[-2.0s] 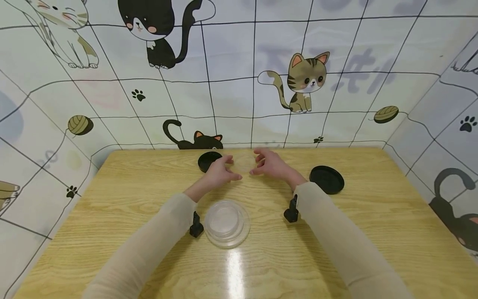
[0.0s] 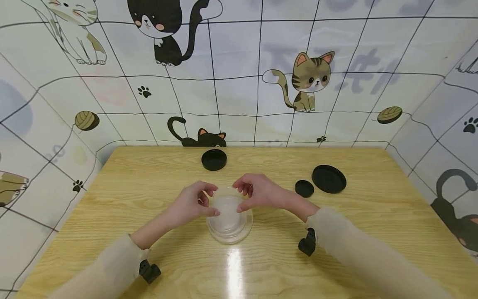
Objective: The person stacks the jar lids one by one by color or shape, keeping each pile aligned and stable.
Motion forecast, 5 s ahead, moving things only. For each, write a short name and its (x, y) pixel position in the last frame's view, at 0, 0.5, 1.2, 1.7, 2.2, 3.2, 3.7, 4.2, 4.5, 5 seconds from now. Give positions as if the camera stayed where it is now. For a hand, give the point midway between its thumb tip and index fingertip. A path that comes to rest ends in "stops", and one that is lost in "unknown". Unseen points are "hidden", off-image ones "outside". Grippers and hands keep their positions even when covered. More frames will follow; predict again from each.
small clear plastic lid: (226, 199) (225, 211) (226, 212) stops
left hand: (220, 202) (219, 213) (220, 214) (216, 208) (212, 192) (252, 179) (287, 182) (303, 176) (309, 175) (319, 173)
right hand: (239, 199) (236, 210) (235, 212) (237, 205) (243, 190) (302, 181) (330, 177) (348, 172) (347, 175) (346, 178)

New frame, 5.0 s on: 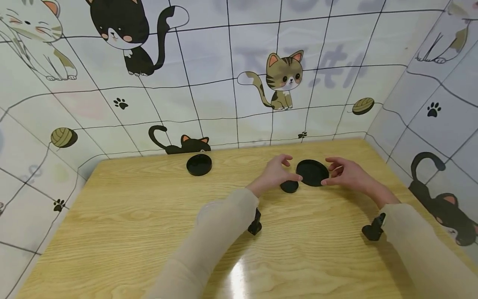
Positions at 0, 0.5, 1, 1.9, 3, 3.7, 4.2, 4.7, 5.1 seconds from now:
large black lid: (312, 173) (312, 173) (312, 173) (312, 172) (308, 172) (292, 208) (284, 216) (281, 218) (269, 221)
left hand: (301, 168) (306, 169) (307, 169) (308, 172) (301, 171) (283, 207) (275, 219) (273, 222) (261, 201)
right hand: (327, 171) (325, 172) (324, 174) (324, 174) (324, 173) (307, 207) (299, 215) (295, 218) (289, 186)

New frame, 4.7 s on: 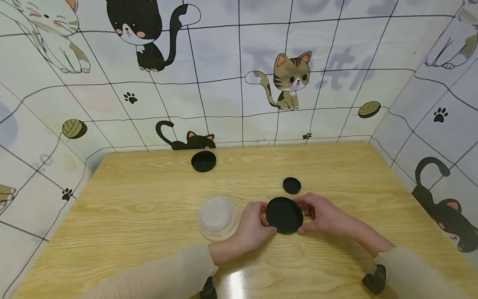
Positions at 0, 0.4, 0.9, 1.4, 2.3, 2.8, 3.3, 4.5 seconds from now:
medium black lid: (203, 161) (203, 161) (203, 161) (203, 161) (203, 161) (206, 164) (217, 160) (271, 198)
left hand: (275, 220) (265, 198) (199, 156) (189, 159) (198, 162) (200, 165) (211, 161) (264, 200)
right hand: (298, 217) (293, 185) (243, 154) (222, 157) (215, 162) (216, 163) (228, 162) (285, 200)

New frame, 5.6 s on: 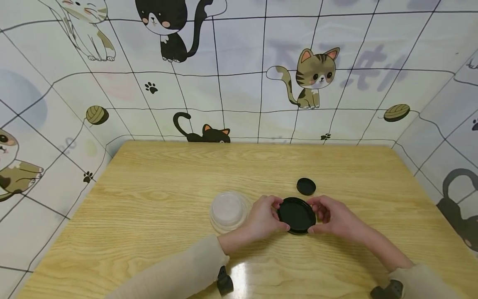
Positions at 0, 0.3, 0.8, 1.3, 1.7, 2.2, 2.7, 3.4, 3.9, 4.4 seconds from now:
small black lid: (306, 186) (306, 186) (306, 186) (306, 186) (306, 186) (306, 186) (305, 187) (307, 180) (305, 194) (297, 212)
left hand: (290, 215) (290, 214) (296, 176) (299, 177) (302, 184) (302, 186) (302, 188) (306, 181) (302, 195) (295, 213)
right hand: (310, 217) (310, 217) (320, 187) (317, 183) (316, 186) (314, 187) (313, 189) (315, 183) (314, 197) (306, 214)

